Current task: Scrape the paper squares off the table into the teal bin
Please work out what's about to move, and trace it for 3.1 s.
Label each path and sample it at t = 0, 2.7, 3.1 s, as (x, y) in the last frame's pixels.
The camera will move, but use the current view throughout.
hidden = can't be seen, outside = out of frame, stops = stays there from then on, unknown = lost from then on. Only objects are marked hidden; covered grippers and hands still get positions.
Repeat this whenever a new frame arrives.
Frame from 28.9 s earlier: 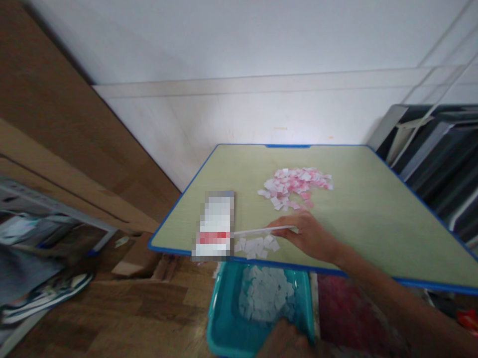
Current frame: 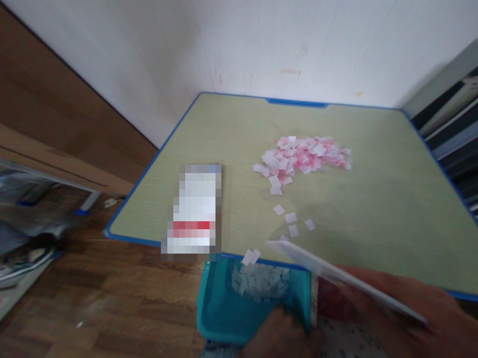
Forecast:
white plastic scraper: (345, 278) hidden (360, 228)

